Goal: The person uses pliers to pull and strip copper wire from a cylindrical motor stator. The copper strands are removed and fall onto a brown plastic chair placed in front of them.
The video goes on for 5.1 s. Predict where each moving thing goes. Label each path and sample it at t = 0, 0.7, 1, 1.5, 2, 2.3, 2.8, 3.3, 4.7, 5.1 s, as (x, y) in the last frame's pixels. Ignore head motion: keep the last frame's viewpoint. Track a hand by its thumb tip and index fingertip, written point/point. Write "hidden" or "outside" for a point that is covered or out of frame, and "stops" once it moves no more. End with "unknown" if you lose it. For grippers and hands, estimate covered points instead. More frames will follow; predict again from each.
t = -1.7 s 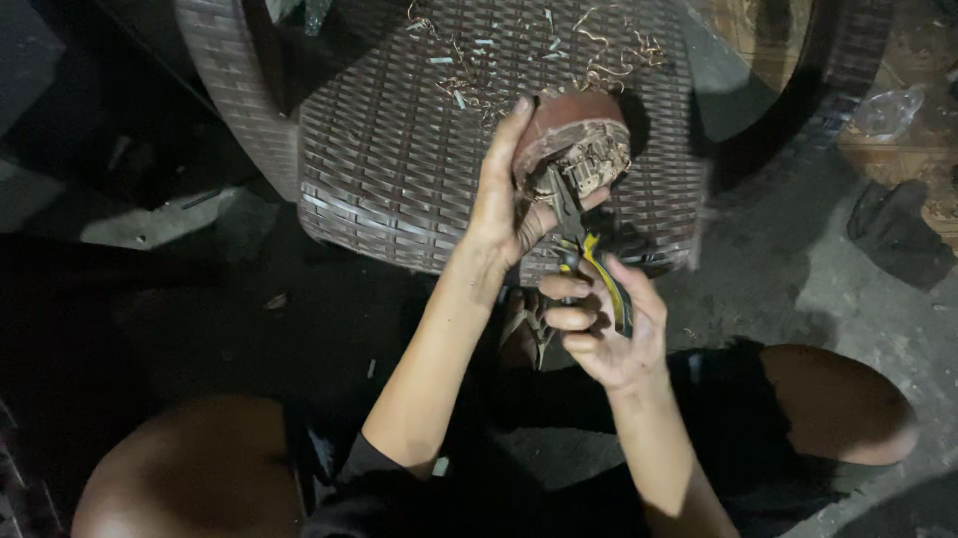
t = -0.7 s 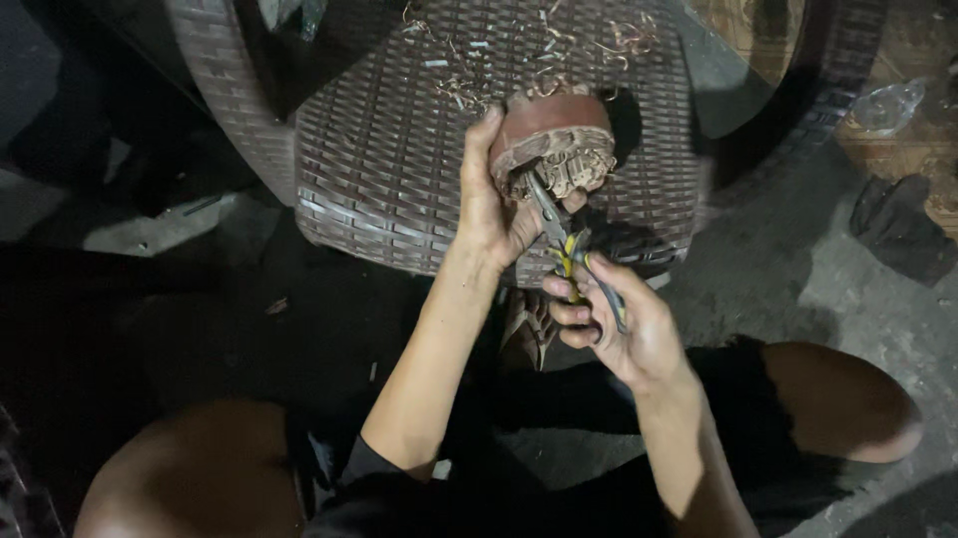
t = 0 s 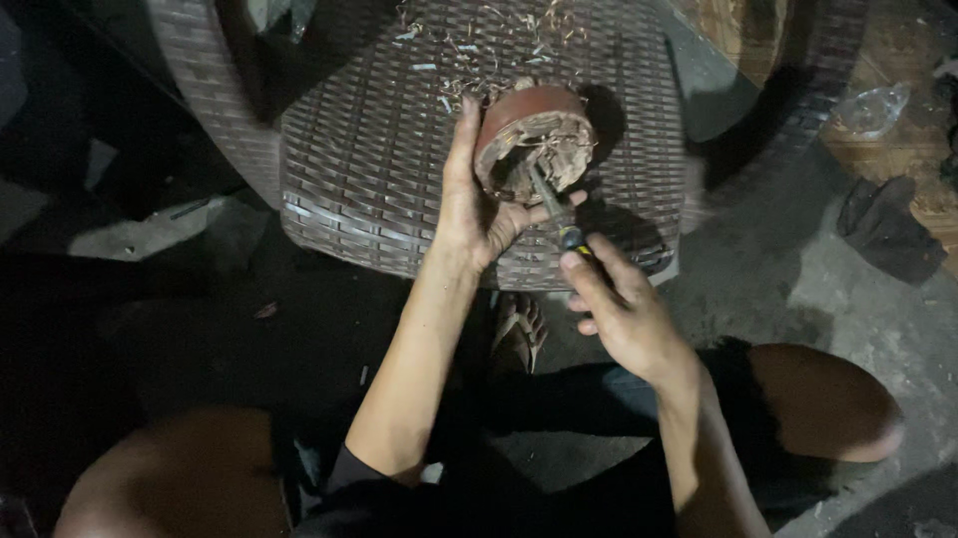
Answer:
reddish-brown motor stator with copper windings: (534, 143) (545, 149) (545, 151) (555, 153) (549, 157) (537, 153) (562, 160) (553, 161) stops
yellow and black needle-nose pliers: (570, 238) (576, 263) (590, 262) (574, 240) (582, 238) (563, 242) (573, 250) (576, 235) (567, 217) (558, 224)
left hand: (456, 108)/(542, 115) (480, 106)/(561, 125) (479, 108)/(558, 125) (504, 107)/(566, 130) (492, 111)/(566, 130) (474, 112)/(558, 125) (507, 119)/(563, 131) (503, 119)/(557, 131) (489, 117)/(554, 133) (487, 120)/(555, 130)
right hand: (574, 263)/(566, 253) (566, 287)/(595, 271) (577, 292)/(603, 276) (571, 259)/(582, 264) (610, 230)/(587, 242) (583, 240)/(544, 246) (558, 260)/(589, 233) (602, 225)/(562, 234) (585, 199)/(534, 211) (546, 232)/(585, 206)

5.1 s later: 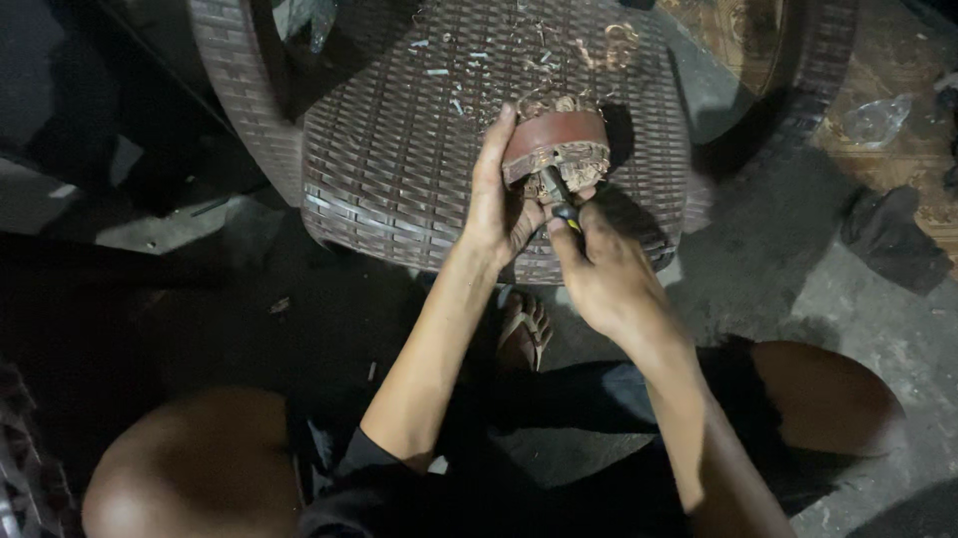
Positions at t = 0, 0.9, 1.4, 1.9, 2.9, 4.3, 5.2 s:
reddish-brown motor stator with copper windings: (557, 149) (567, 155) (567, 157) (544, 151) (564, 147) (533, 134) (539, 135)
yellow and black needle-nose pliers: (566, 214) (574, 212) (564, 211) (558, 216) (585, 224) (570, 222) (612, 257)
left hand: (501, 111)/(564, 124) (518, 109)/(567, 124) (519, 115)/(563, 128) (478, 105)/(568, 128) (500, 114)/(551, 123) (475, 99)/(542, 106) (492, 104)/(543, 109)
right hand: (554, 219)/(592, 197) (563, 213)/(597, 201) (552, 213)/(587, 201) (555, 203)/(536, 214) (589, 207)/(568, 217) (590, 241)/(570, 238) (617, 299)/(638, 261)

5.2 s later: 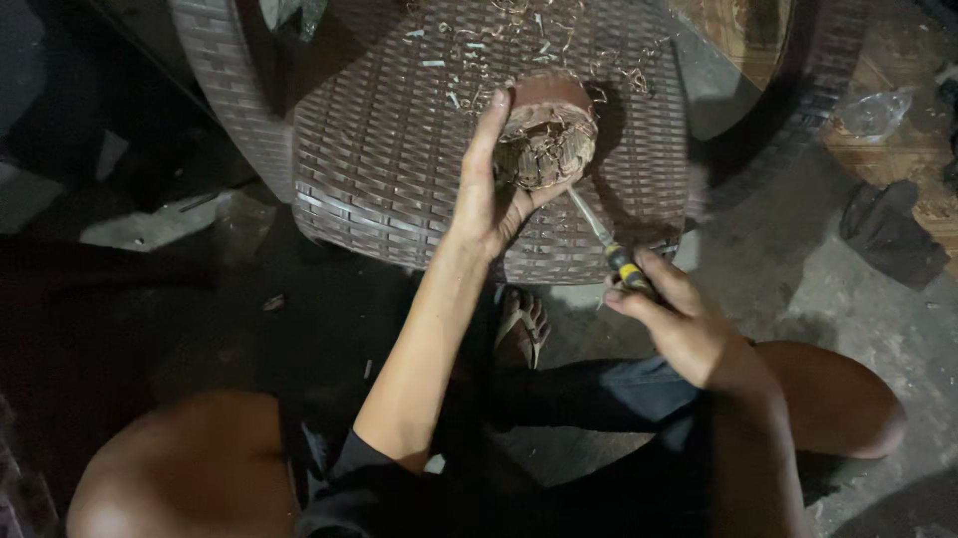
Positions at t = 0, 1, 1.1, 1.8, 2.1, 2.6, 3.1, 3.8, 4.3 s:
reddish-brown motor stator with copper windings: (543, 131) (576, 144) (578, 144) (560, 132) (564, 139) (553, 135) (560, 135) (575, 139) (540, 130)
yellow and black needle-nose pliers: (617, 257) (592, 227) (598, 228) (603, 237) (591, 246) (593, 203) (593, 228) (566, 207) (563, 201)
left hand: (496, 99)/(547, 103) (544, 116)/(568, 120) (541, 117)/(555, 111) (510, 100)/(556, 106) (518, 103)/(568, 115) (508, 103)/(571, 113) (514, 113)/(558, 112) (532, 115)/(570, 118) (475, 103)/(539, 102)
right hand: (621, 300)/(642, 261) (591, 258)/(607, 213) (611, 263)/(603, 227) (599, 273)/(611, 220) (596, 287)/(613, 238) (619, 213)/(578, 211) (597, 260)/(573, 241) (562, 241)/(559, 221) (583, 216)/(538, 213)

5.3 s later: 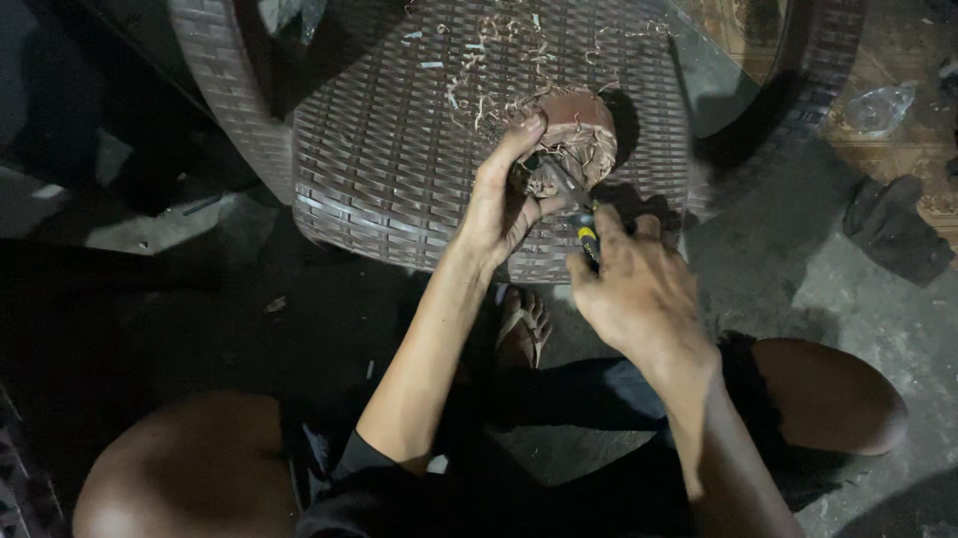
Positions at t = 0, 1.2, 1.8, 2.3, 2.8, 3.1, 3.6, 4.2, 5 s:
reddish-brown motor stator with copper windings: (569, 142) (567, 142) (571, 149) (576, 146) (576, 148) (573, 147) (568, 148) (551, 140) (559, 160)
yellow and black needle-nose pliers: (585, 226) (582, 218) (586, 234) (591, 228) (588, 231) (585, 229) (588, 243) (575, 247) (589, 255)
left hand: (529, 126)/(558, 118) (514, 120)/(554, 122) (532, 129)/(552, 123) (544, 135)/(569, 126) (541, 132)/(568, 128) (532, 123)/(567, 121) (518, 115)/(561, 122) (490, 116)/(560, 117) (505, 123)/(542, 136)
right hand: (579, 258)/(611, 215) (591, 242)/(569, 238) (596, 254)/(579, 260) (576, 272)/(609, 230) (571, 270)/(606, 220) (576, 261)/(579, 225) (613, 254)/(586, 257) (605, 277)/(558, 268) (614, 282)/(575, 283)

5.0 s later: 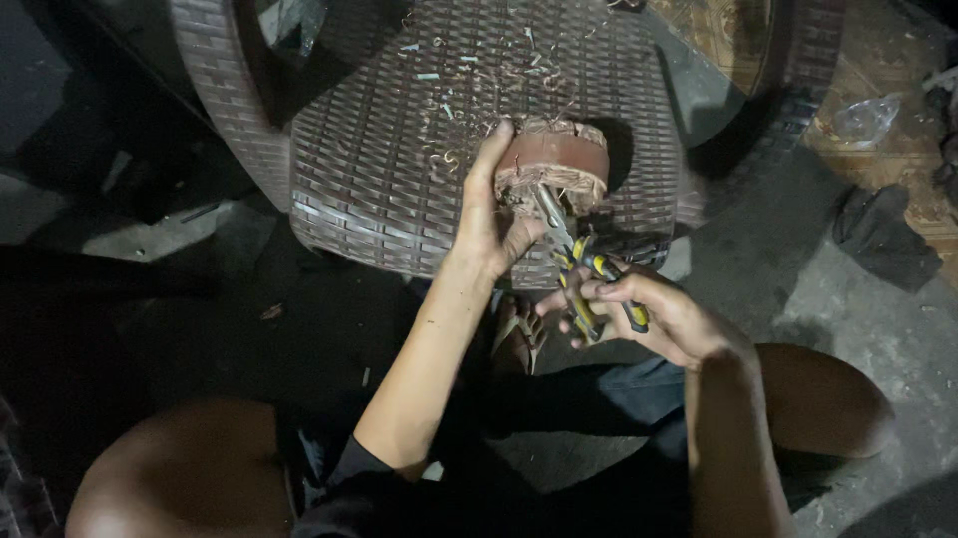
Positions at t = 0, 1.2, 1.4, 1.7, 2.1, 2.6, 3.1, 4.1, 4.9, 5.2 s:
yellow and black needle-nose pliers: (581, 260) (593, 258) (578, 257) (586, 249) (583, 253) (575, 255) (566, 229) (576, 229) (569, 232) (571, 222)
left hand: (498, 132)/(535, 145) (508, 121)/(563, 134) (513, 123)/(561, 135) (520, 129)/(557, 134) (518, 126)/(556, 135) (527, 126)/(557, 131) (501, 121)/(542, 121) (529, 133)/(552, 131) (517, 126)/(558, 132) (518, 123)/(566, 133)
right hand: (605, 286)/(567, 287) (592, 304)/(617, 256) (584, 287)/(586, 261) (628, 260)/(607, 276) (596, 286)/(600, 255) (566, 276)/(578, 269) (586, 227)/(573, 250) (595, 210)/(550, 227) (566, 257)/(583, 247) (584, 216)/(566, 237)

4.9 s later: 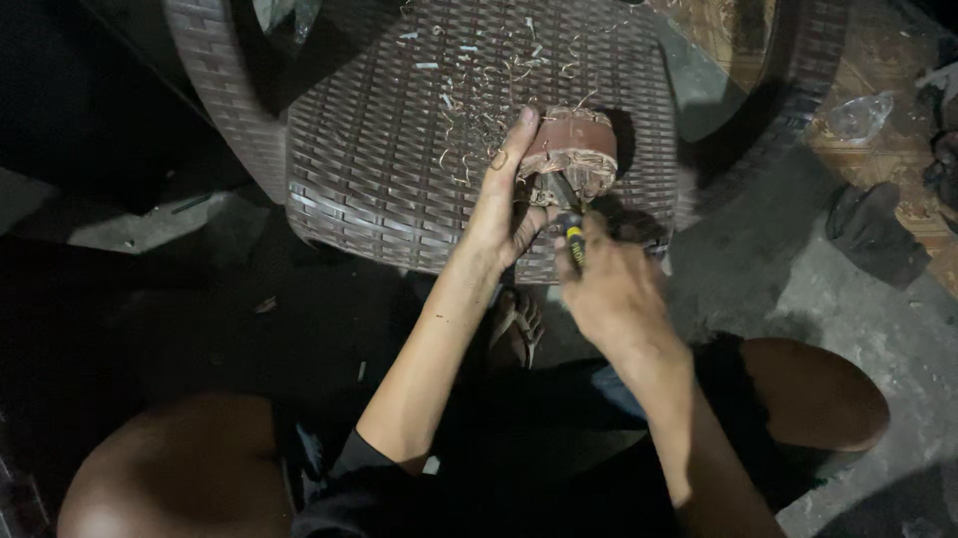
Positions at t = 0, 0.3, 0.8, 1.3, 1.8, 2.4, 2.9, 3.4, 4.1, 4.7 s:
yellow and black needle-nose pliers: (572, 226) (575, 216) (577, 229) (570, 218) (579, 218) (578, 227) (571, 225) (568, 224) (549, 223) (562, 234)
left hand: (523, 117)/(562, 123) (524, 113)/(571, 125) (507, 108)/(557, 119) (514, 114)/(561, 120) (515, 115)/(562, 125) (495, 111)/(555, 123) (517, 116)/(564, 124) (546, 131)/(575, 140) (518, 117)/(562, 122) (501, 116)/(555, 125)
right hand: (570, 251)/(586, 240) (589, 209)/(570, 230) (584, 217)/(556, 234) (560, 219)/(584, 214) (574, 211)/(559, 227) (567, 241)/(590, 226) (557, 245)/(592, 224) (548, 232)/(581, 211) (545, 246)/(550, 246) (584, 227)/(545, 225)

